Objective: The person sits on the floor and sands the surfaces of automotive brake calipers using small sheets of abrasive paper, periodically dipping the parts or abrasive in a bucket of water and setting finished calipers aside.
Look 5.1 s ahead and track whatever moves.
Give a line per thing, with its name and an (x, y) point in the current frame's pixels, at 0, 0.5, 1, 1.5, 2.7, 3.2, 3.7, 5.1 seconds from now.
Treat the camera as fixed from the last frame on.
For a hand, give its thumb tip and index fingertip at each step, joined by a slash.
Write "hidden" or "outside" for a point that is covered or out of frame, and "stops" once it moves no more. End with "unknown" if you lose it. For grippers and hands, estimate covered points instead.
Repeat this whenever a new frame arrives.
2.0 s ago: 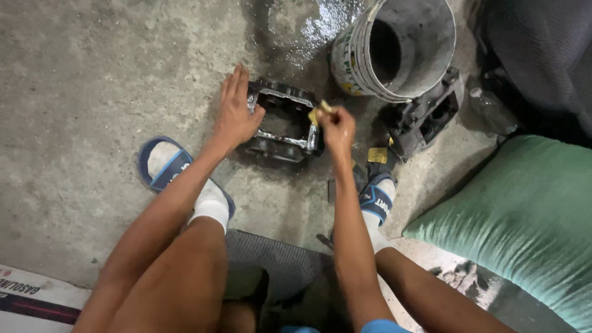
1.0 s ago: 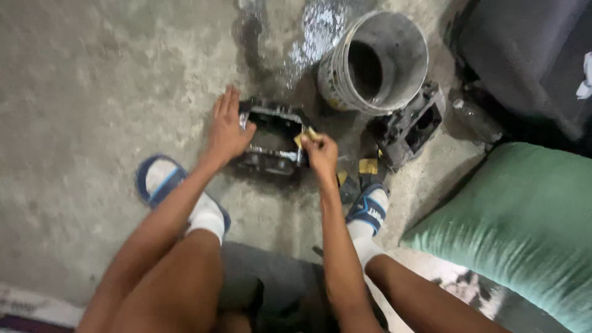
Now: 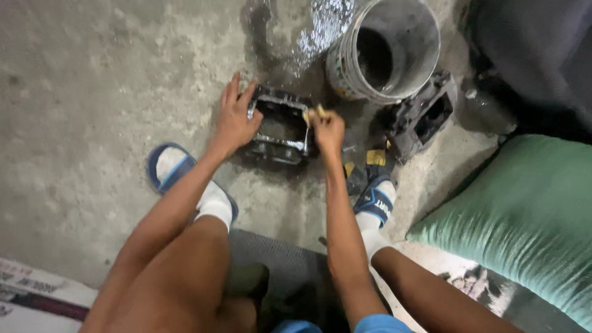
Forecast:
small yellow-backed sandpaper piece: (314, 115) (309, 135) (312, 138) (312, 129) (313, 117) (312, 104) (312, 111) (312, 122)
right hand: (312, 122)/(316, 128) (306, 130)/(313, 137) (309, 131)/(315, 138) (312, 124)/(317, 131) (314, 118)/(316, 123) (311, 105)/(316, 113) (310, 113)/(316, 119) (309, 127)/(325, 115)

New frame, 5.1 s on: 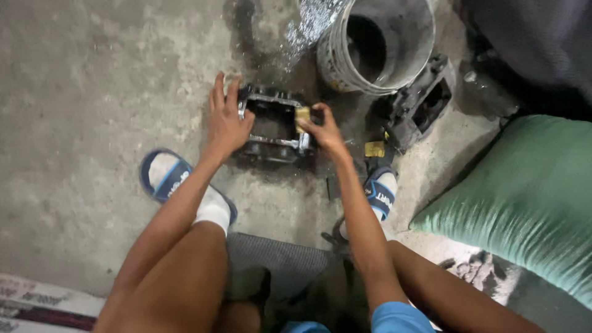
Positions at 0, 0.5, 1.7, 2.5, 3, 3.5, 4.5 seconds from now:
wet dark metal brake caliper: (273, 125) (273, 125) (273, 125) (273, 125) (275, 123) (269, 117) (259, 123)
small yellow-backed sandpaper piece: (302, 117) (309, 126) (313, 133) (316, 133) hidden hidden (302, 104)
left hand: (249, 112)/(237, 75) (250, 114)/(240, 78) (254, 117)/(244, 81) (254, 116)/(245, 83) (258, 115)/(247, 80) stops
right hand: (300, 122)/(314, 109) (302, 124)/(312, 114) (306, 126)/(321, 121) (314, 118)/(321, 117) (383, 49)/(386, 37) (345, 63)/(343, 54) (304, 106)/(300, 96)

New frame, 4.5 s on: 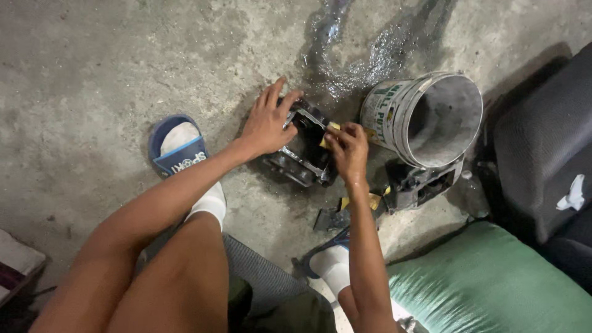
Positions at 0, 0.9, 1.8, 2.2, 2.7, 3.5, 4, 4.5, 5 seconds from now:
small yellow-backed sandpaper piece: (330, 135) (283, 108) (274, 147) hidden hidden hidden hidden hidden hidden
left hand: (291, 128)/(297, 92) (289, 100)/(293, 82) (274, 165)/(285, 142) (254, 168)/(275, 155) (262, 173)/(283, 163) (259, 170)/(278, 160) (272, 171)/(289, 163) (257, 168)/(283, 160) (269, 158)/(281, 156)
right hand: (331, 138)/(332, 128) (331, 127)/(344, 111) (338, 128)/(342, 124) (339, 125)/(342, 122) (338, 126)/(343, 122) (333, 124)/(341, 121) (336, 122)/(343, 119) (335, 119)/(341, 117) (341, 132)/(345, 127)

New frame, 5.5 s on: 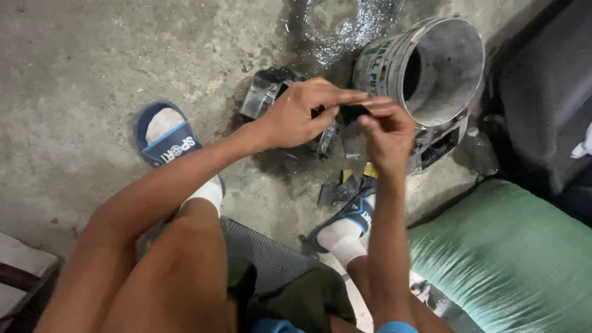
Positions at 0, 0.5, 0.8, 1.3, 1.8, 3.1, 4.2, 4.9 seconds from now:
left hand: (335, 114)/(362, 95) (275, 116)/(280, 102) (277, 125)/(273, 115) (273, 148)/(266, 120) (277, 136)/(274, 113) (272, 142)/(266, 119) (276, 139)/(268, 120) (274, 131)/(273, 115)
right hand: (365, 120)/(374, 115) (391, 83)/(404, 75) (370, 85)/(374, 80) (385, 108)/(383, 114) (317, 196)/(306, 159) (328, 246)/(325, 203) (314, 135)/(329, 117) (315, 121)/(324, 108)

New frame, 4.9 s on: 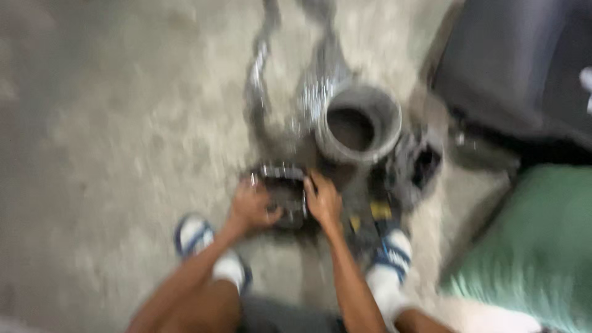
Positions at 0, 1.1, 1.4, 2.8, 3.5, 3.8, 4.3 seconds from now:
wet dark metal brake caliper: (279, 195) (278, 181) (276, 186) (279, 191) (280, 180) stops
small yellow-backed sandpaper piece: hidden (310, 201) (322, 204) (323, 184) (364, 158) (371, 120) hidden
left hand: (279, 208)/(274, 197) (261, 216)/(270, 175) (235, 212)/(240, 186) (291, 204)/(290, 161) (293, 186)/(280, 152) (291, 177)/(275, 153) (288, 178)/(263, 159)
right hand: (307, 188)/(313, 175) (314, 200)/(318, 192) (329, 192)/(334, 186) (325, 175)/(326, 169) (359, 154)/(367, 154) (359, 117)/(368, 111) (345, 106)/(351, 102)

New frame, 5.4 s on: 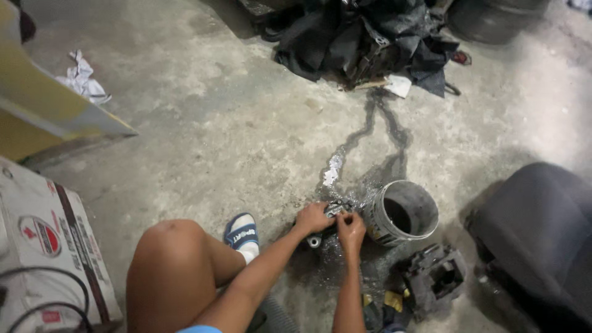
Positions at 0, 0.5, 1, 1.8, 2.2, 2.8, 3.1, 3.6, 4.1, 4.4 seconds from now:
small yellow-backed sandpaper piece: (348, 220) (350, 230) (351, 228) (341, 231) (351, 228) (346, 220) (344, 225) (339, 251) (339, 228) (350, 229)
left hand: (337, 219)/(327, 203) (343, 221)/(326, 201) (340, 225)/(326, 203) (339, 227)/(326, 208) (340, 233)/(326, 211) (337, 224)/(322, 204) (334, 228)/(322, 210) (335, 224)/(324, 207) (333, 226)/(320, 207) (337, 230)/(323, 208)
right hand: (337, 213)/(343, 216) (349, 220)/(361, 216) (345, 219)/(360, 211) (345, 223)/(354, 223) (348, 218)/(354, 222) (346, 209)/(354, 220) (345, 212)/(351, 220) (349, 237)/(348, 238) (339, 224)/(350, 225) (348, 215)/(359, 217)

